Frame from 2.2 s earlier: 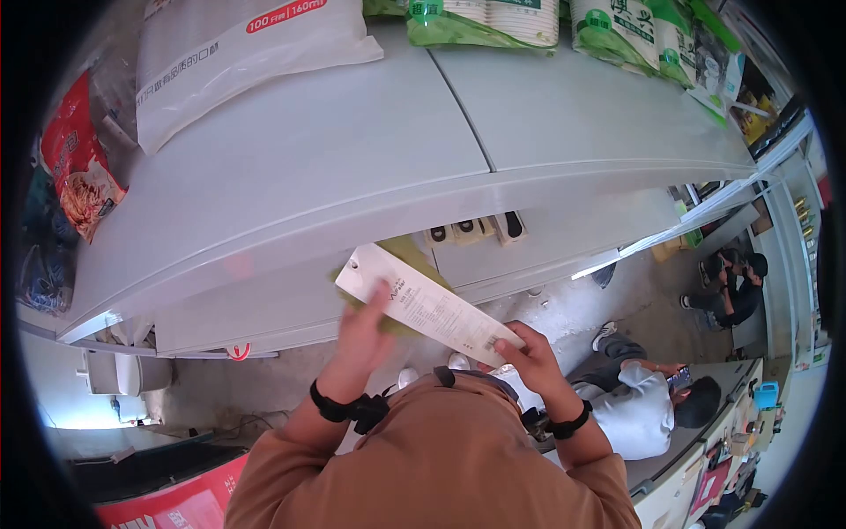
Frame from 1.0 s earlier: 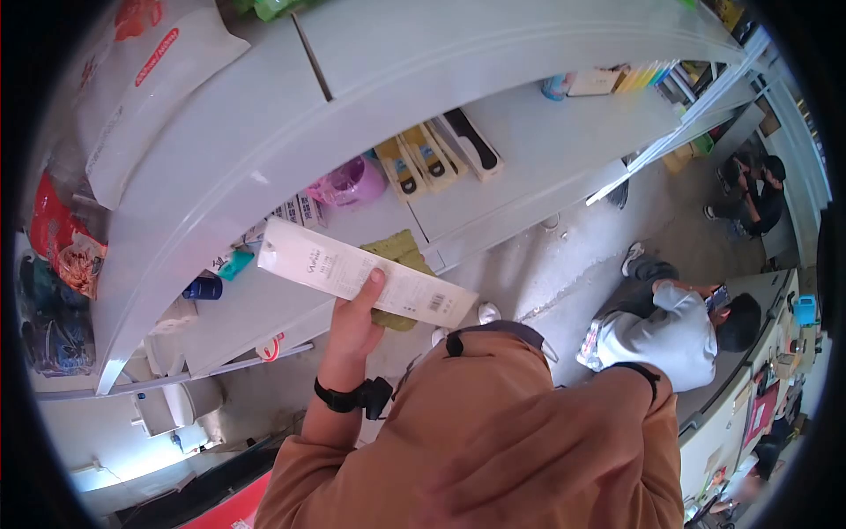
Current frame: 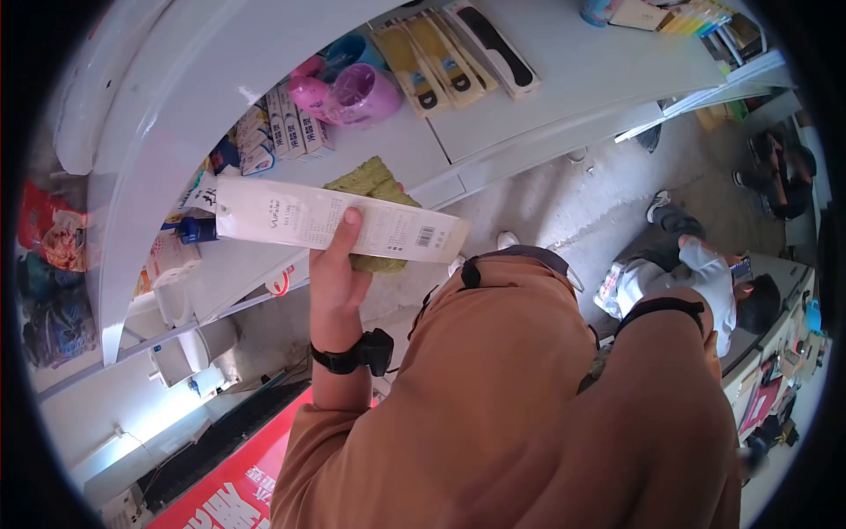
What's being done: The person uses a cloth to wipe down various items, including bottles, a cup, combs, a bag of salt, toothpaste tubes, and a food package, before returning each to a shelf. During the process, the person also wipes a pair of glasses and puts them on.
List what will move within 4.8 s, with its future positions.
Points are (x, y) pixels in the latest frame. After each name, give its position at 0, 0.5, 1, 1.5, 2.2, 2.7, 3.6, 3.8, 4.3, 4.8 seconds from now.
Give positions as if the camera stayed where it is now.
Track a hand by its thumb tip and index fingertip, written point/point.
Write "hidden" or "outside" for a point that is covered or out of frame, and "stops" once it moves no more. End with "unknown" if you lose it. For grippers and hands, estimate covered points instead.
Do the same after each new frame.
green cloth: (370, 205) (374, 216) (374, 229) (379, 242) (386, 239) (382, 230) (373, 205) (371, 202) (374, 203) (375, 212)
packaged yellow comb: (341, 221) (347, 233) (348, 249) (355, 262) (362, 262) (358, 252) (349, 226) (347, 223) (349, 224) (352, 234)
left hand: (353, 209)/(364, 176) (358, 224)/(365, 188) (359, 239)/(364, 198) (363, 252)/(373, 212) (370, 253)/(374, 211) (365, 241)/(371, 202) (356, 212)/(364, 181) (352, 210)/(362, 177) (357, 210)/(364, 178) (359, 221)/(366, 187)
right hand: outside outside outside outside/(563, 521) unknown

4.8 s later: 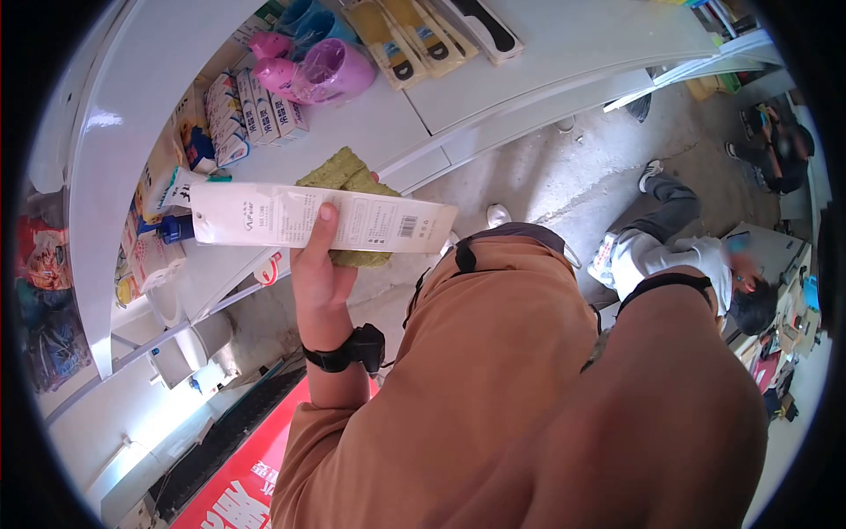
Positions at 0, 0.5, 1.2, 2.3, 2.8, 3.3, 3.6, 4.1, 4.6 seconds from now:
green cloth: (348, 193) (349, 166) (317, 177) (353, 139) (357, 204) (326, 241) (330, 239) (336, 206) (362, 122)
packaged yellow comb: (324, 218) (279, 207) (315, 158) (320, 175) (337, 148) (416, 43) (430, 30) stops
packaged black comb: (485, 22) (485, 22) (485, 22) (485, 22) (485, 22) (485, 22) (488, 26) (494, 32) (311, 159)
left hand: (329, 205)/(337, 166) (306, 185)/(344, 141) (291, 165)/(298, 140) (312, 154)/(335, 130) (325, 199)/(343, 183) (298, 246)/(310, 227) (303, 243)/(313, 225) (308, 204)/(322, 186) (282, 148)/(331, 109)

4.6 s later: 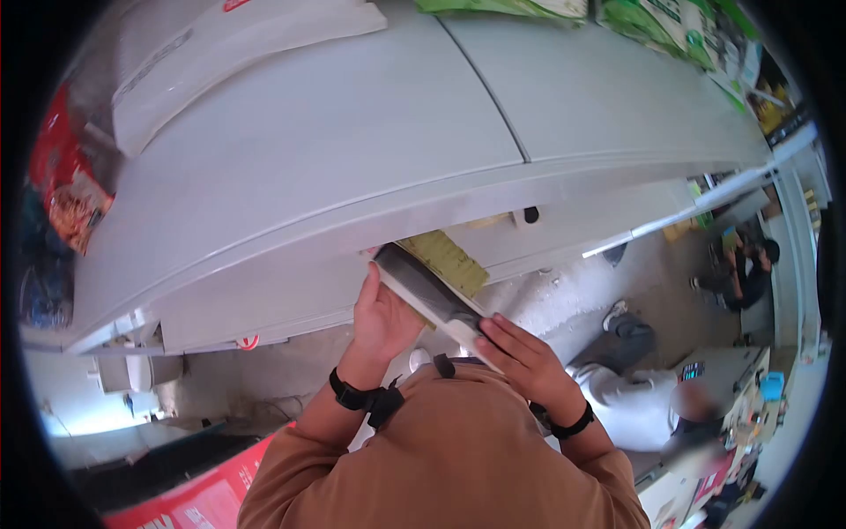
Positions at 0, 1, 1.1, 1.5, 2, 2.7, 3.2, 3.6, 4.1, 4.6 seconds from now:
green cloth: (443, 267) (464, 292) (523, 301) (501, 320) (422, 333) (321, 378) (342, 362) (484, 359) (616, 331) (568, 383)
packaged black comb: (430, 294) (517, 303) (528, 307) (546, 333) (518, 344) (522, 185) (519, 183) stops
left hand: (378, 263)/(420, 247) (466, 307)/(475, 270) (526, 328)/(528, 294) (504, 331)/(505, 304) (418, 332)/(417, 309) (309, 378)/(308, 358) (332, 362)/(329, 342) (486, 361)/(482, 338) (572, 355)/(568, 338) (587, 398)/(561, 348)
right hand: (508, 356)/(486, 335) (559, 357)/(544, 354) (570, 357)/(555, 354) (588, 354)/(574, 355) (573, 352)/(560, 351) (542, 219)/(530, 195) (529, 236)/(527, 199) (520, 361)/(517, 324) (617, 333)/(609, 319) (589, 403)/(580, 393)

